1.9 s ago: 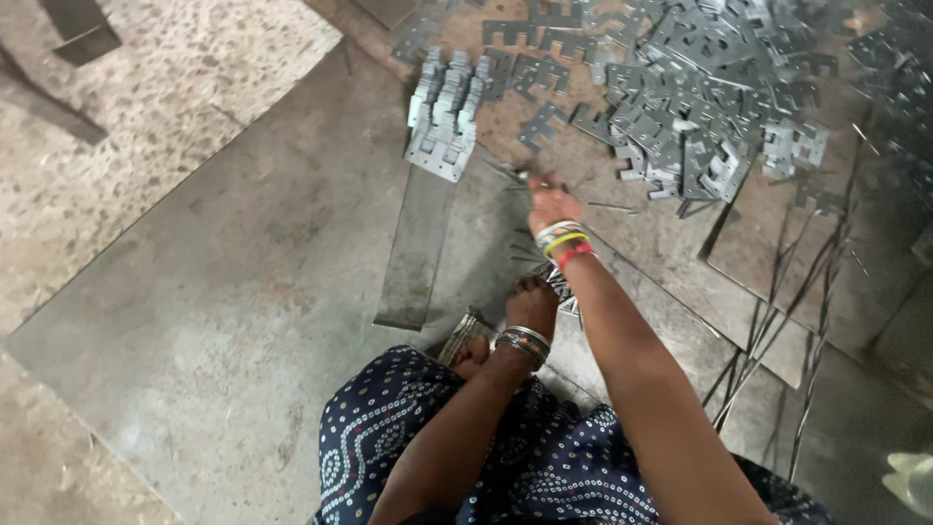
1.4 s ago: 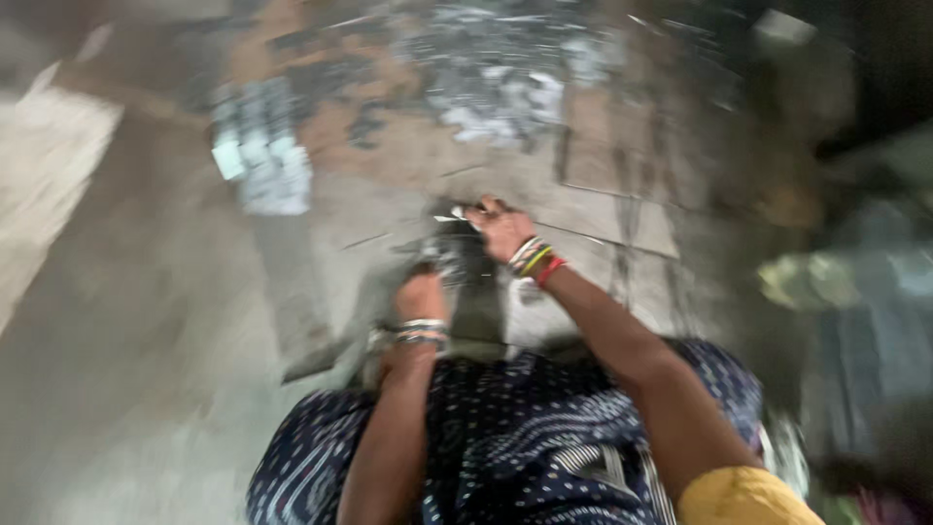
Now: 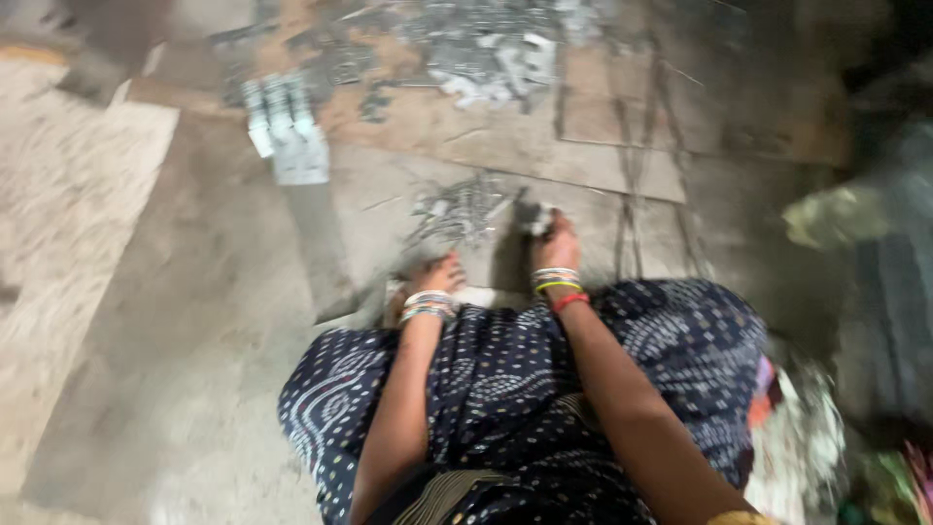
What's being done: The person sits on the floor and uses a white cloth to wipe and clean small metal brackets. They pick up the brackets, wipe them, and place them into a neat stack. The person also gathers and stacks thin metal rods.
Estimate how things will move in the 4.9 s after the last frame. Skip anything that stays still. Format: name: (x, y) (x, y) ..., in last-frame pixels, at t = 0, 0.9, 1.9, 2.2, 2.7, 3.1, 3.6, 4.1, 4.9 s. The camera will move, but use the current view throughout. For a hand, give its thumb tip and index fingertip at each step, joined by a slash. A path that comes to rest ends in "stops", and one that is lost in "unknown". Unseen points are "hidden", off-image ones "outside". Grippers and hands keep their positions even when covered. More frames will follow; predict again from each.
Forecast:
flat notched metal bracket: (531, 217) (431, 177) (451, 213) (441, 159) outside (509, 200) (440, 184) (367, 199) (439, 262)
large bunch of short metal rods: (458, 214) (413, 202) (432, 210) (423, 169) hidden hidden hidden hidden hidden
small bunch of thin metal rods: hidden hidden hidden hidden (358, 228) (358, 228) (358, 228) (347, 234) (365, 255)
left hand: (457, 243)/(463, 253) (431, 227)/(413, 230) (456, 234)/(439, 222) (411, 151)/(395, 140) outside (358, 236)/(326, 209) (376, 232)/(335, 198) (379, 239)/(346, 190) (398, 246)/(388, 227)
right hand: (543, 231)/(550, 210) (460, 189)/(446, 165) (482, 235)/(468, 213) (477, 170)/(465, 148) (475, 116)/(466, 89) (526, 222)/(525, 192) (463, 208)/(455, 178) (413, 187)/(382, 176) (465, 262)/(444, 248)

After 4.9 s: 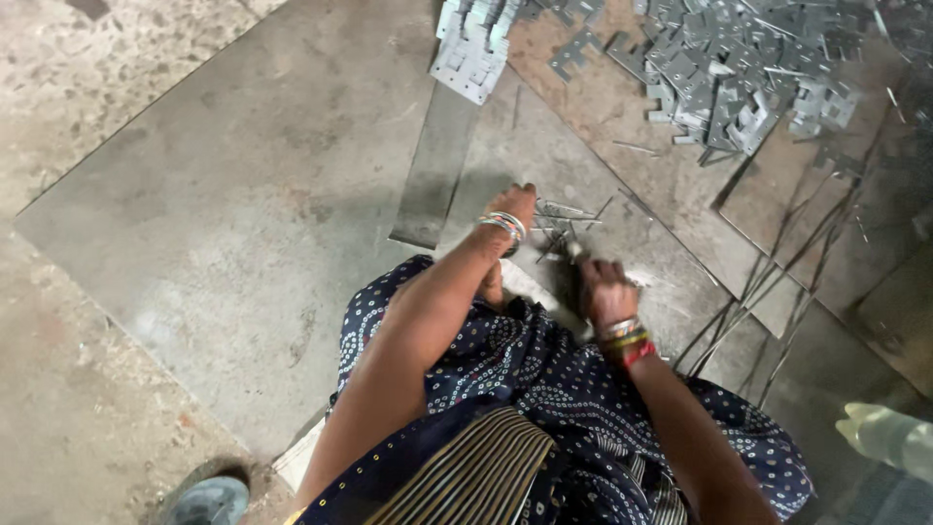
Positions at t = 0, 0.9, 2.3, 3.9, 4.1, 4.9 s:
flat notched metal bracket: (567, 260) (581, 260) (573, 214) (604, 209) (677, 212) (600, 255)
small bunch of thin metal rods: (557, 226) (564, 214) (566, 193) hidden hidden hidden
left hand: (526, 217)/(527, 194) (535, 197)/(524, 198) (554, 221)/(545, 202) (615, 133)/(612, 131) (610, 130)/(604, 131) (604, 123)/(597, 108)
right hand: (591, 275)/(582, 252) (603, 277)/(594, 252) (567, 236)/(586, 207) (592, 266)/(602, 226) (648, 231)/(661, 212) (613, 274)/(610, 262)

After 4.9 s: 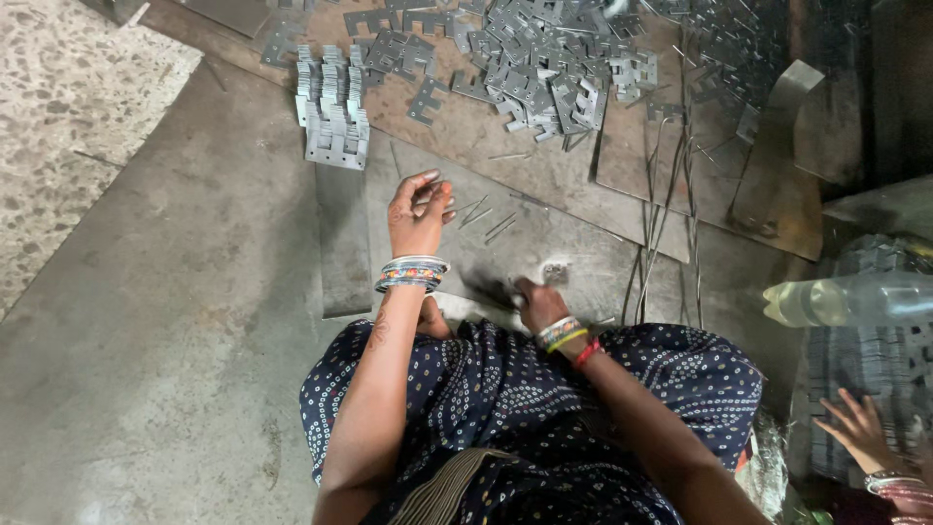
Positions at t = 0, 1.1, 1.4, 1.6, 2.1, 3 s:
flat notched metal bracket: (499, 289) (474, 228) stops
long hooked wire rod: (649, 216) (666, 201) (671, 195) (672, 151) (611, 76) (579, 8)
left hand: (447, 187)/(438, 176) (464, 195)/(459, 189) (463, 197)/(460, 191) (464, 195)/(460, 190) (468, 189)/(464, 184) (473, 209)/(464, 201)
right hand: (523, 296)/(516, 287) (639, 282)/(666, 278) (650, 269)/(653, 263) (639, 238)/(639, 227) (591, 129)/(591, 132) (571, 61)/(581, 51)

